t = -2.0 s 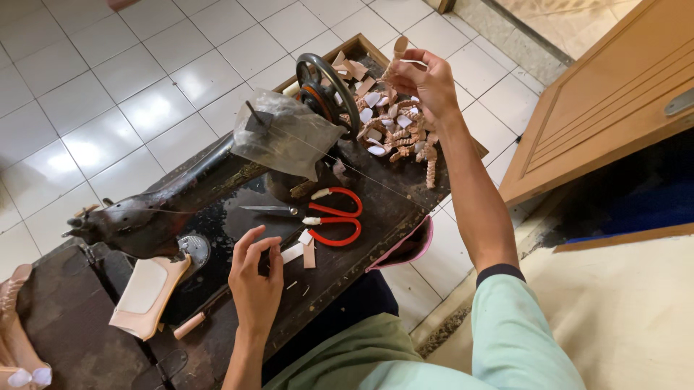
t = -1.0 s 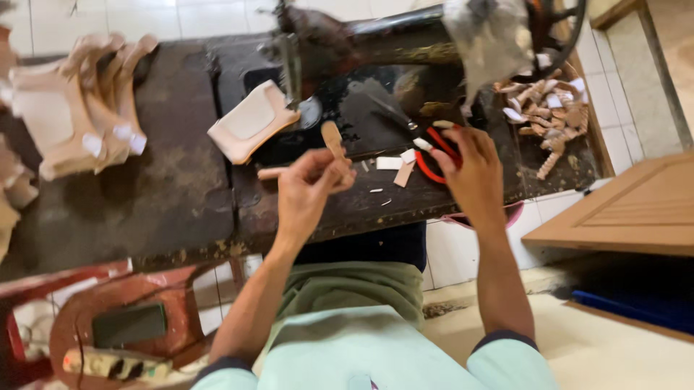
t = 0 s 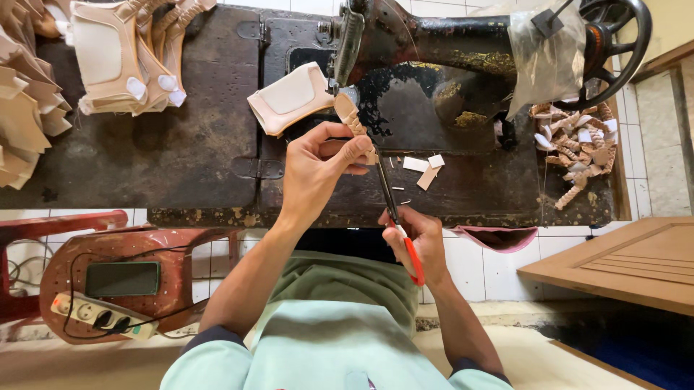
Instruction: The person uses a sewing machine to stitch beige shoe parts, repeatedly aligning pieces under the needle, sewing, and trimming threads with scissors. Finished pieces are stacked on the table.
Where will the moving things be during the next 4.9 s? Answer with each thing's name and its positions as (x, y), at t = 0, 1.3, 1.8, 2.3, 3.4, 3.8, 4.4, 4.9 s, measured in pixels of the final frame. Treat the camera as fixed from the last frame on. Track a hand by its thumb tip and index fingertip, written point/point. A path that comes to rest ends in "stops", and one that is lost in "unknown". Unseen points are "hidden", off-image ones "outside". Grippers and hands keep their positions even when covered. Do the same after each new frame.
braided beige strap: (356, 126) (351, 121) (380, 150) (368, 149) (346, 151) (346, 136) (346, 117) (342, 111)
red-handled scissors: (400, 230) (442, 172) (463, 151) stops
beige shoe upper with white panel: (290, 97) (290, 97) (290, 97) (290, 97) (290, 97) (290, 97) (307, 96) (304, 97)
left hand: (362, 141)/(363, 134) (356, 142)/(359, 133) (367, 166)/(378, 150) (362, 159)/(369, 152) (345, 154)/(345, 130) (358, 173)/(370, 146) (324, 139)/(327, 118) (320, 139)/(325, 120)
right hand: (384, 231)/(386, 227) (434, 189)/(453, 168) (392, 165)/(396, 150) (380, 158)/(383, 149) (473, 297)/(489, 321) (369, 180)/(369, 155) (362, 114)/(356, 114) (354, 110)/(358, 114)

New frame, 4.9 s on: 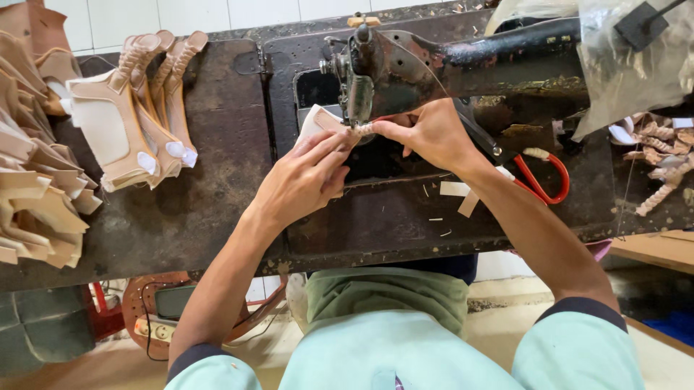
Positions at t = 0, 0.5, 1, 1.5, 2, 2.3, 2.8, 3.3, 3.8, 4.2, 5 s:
braided beige strap: (364, 129) (365, 128) (378, 126) (378, 125) (370, 123) (370, 123) (378, 125) (367, 124) (367, 122) (372, 120) (378, 117)
beige shoe upper with white panel: (319, 128) (319, 129) (309, 132) (308, 130) (307, 132) (307, 132) (304, 129) (302, 130) (314, 114) (315, 112) (319, 108)
left hand: (344, 171)/(346, 150) (342, 171)/(352, 137) (337, 172)/(350, 131) (336, 168)/(349, 129) (337, 169)/(347, 131) (337, 175)/(351, 130) (332, 168)/(350, 127) (337, 171)/(350, 127) (335, 142)/(336, 123) stops

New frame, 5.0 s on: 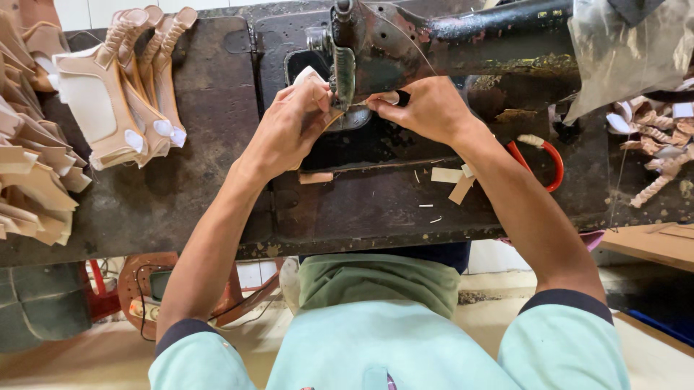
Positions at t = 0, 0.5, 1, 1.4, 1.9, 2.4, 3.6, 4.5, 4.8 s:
braided beige strap: (371, 101) hidden hidden hidden hidden (328, 83) (330, 81) (333, 74) (333, 73)
beige shoe upper with white panel: (309, 89) (317, 151) (362, 158) (363, 161) (365, 157) (370, 159) (371, 163) (366, 158) (364, 158)
small rectangular tab: (467, 170) (467, 170) (467, 170) (467, 170) (483, 154) (407, 127) (345, 124) hidden hidden
left hand: (325, 119)/(321, 104) (331, 112)/(320, 96) (337, 135)/(340, 113) (339, 139)/(334, 121) (339, 137)/(332, 122) (343, 140)/(337, 123) (344, 147)/(336, 140) (326, 161)/(344, 113) (325, 174)/(344, 114)
right hand: (376, 108)/(377, 95) (405, 3)/outside outside (555, 154)/(554, 147) (492, 160)/(490, 139) (412, 132)/(412, 120) (344, 115)/(356, 121) (384, 140)/(411, 136) (659, 40)/(679, 45)

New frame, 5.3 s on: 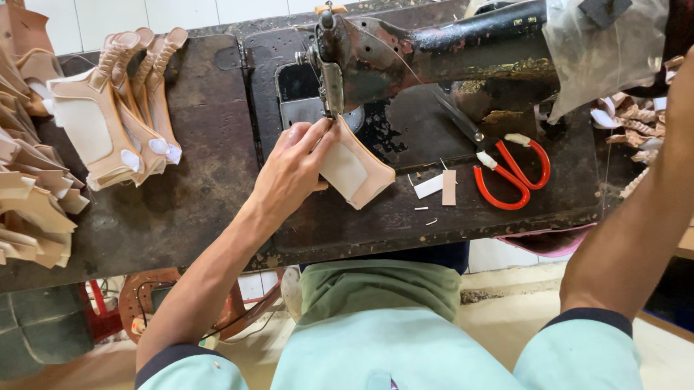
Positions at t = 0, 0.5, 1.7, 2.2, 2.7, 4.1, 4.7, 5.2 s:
braided beige strap: hidden hidden hidden (316, 79) (311, 80) (305, 121) (306, 121) (318, 134)
beige shoe upper with white panel: (354, 167) (355, 166) (357, 155) (362, 150) (367, 143) (354, 126) (354, 122) (354, 119)
left hand: (322, 190)/(335, 128) (320, 184)/(333, 126) (319, 160)/(331, 119) (320, 159)/(329, 118) (331, 136)/(324, 128) (322, 122)/(311, 115) stops
right hand: (643, 48)/(658, 38) (390, 125)/(377, 114) (634, 43)/(641, 27) (639, 29)/(660, 5) (628, 74)/(686, 48) (370, 112)/(357, 102) (368, 107)/(362, 100) (365, 105)/(375, 98)

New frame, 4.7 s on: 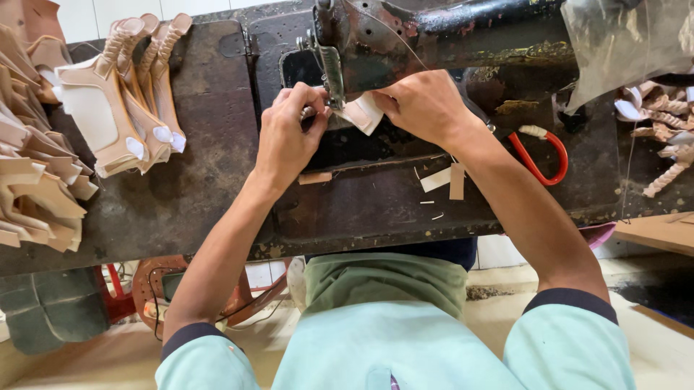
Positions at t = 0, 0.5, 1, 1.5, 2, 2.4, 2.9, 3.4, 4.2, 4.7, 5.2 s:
braided beige strap: (311, 109) (323, 123) (335, 137) (338, 139) (339, 138) (341, 136) (343, 134) (367, 109) (368, 108) (368, 103) (368, 100)
beige shoe upper with white panel: (361, 110) (361, 108) (314, 65) (313, 65) (308, 64) (302, 65) (300, 60) (290, 104) (289, 106) (293, 101) (297, 92)
left hand: (324, 111)/(315, 105) (325, 110)/(318, 101) (335, 148)/(343, 123) (328, 153)/(339, 125) (334, 150)/(340, 123) (338, 141)/(342, 120) (333, 134)/(337, 116) (323, 133)/(335, 113) (322, 136)/(337, 114) (322, 124)/(329, 110) (317, 118)/(316, 102)
right hand: (376, 95)/(369, 88) (373, 94)/(384, 86) (374, 35)/outside (375, 84)/(383, 70) (369, 70)/(368, 51) (364, 69)/(366, 46) (360, 64)/(367, 41) (371, 51)/(370, 9) (388, 69)/(383, 58) (381, 72)/(376, 64) (396, 82)/(395, 88)

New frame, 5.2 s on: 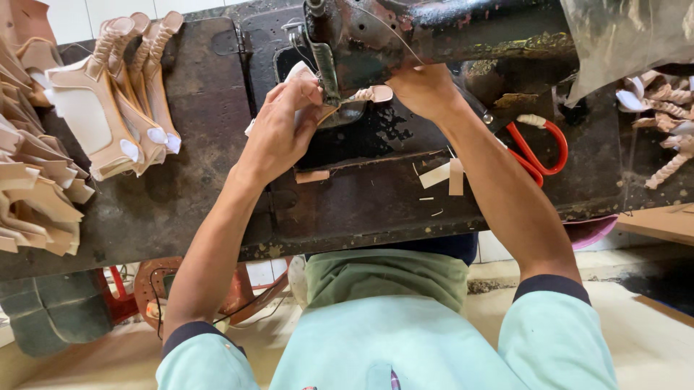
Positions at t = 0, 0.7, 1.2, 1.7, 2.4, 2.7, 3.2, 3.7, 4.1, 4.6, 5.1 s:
braided beige strap: (364, 95) (366, 91) hidden hidden hidden hidden hidden (274, 93) (237, 85) (250, 73) (252, 76)
beige shoe upper with white panel: (293, 89) (297, 85) (350, 153) (355, 151) (357, 142) (355, 138) (351, 134) (321, 160) (296, 148) (304, 129) (287, 124)
small white velcro patch: hidden hidden hidden hidden hidden hidden hidden hidden hidden (439, 256) (351, 114)
left hand: (313, 114)/(312, 99) (313, 113)/(313, 101) (331, 120)/(313, 95) (333, 123)/(311, 114) (328, 115)/(308, 108) (328, 111)/(308, 94) (320, 108)/(301, 113) (280, 141)/(272, 144) (255, 133)/(251, 129) (331, 127)/(324, 114) (341, 141)/(333, 130)
right hand: (393, 76)/(392, 82) (392, 61)/(392, 63) (358, 61)/outside (377, 71)/(378, 68) (669, 26)/outside unknown

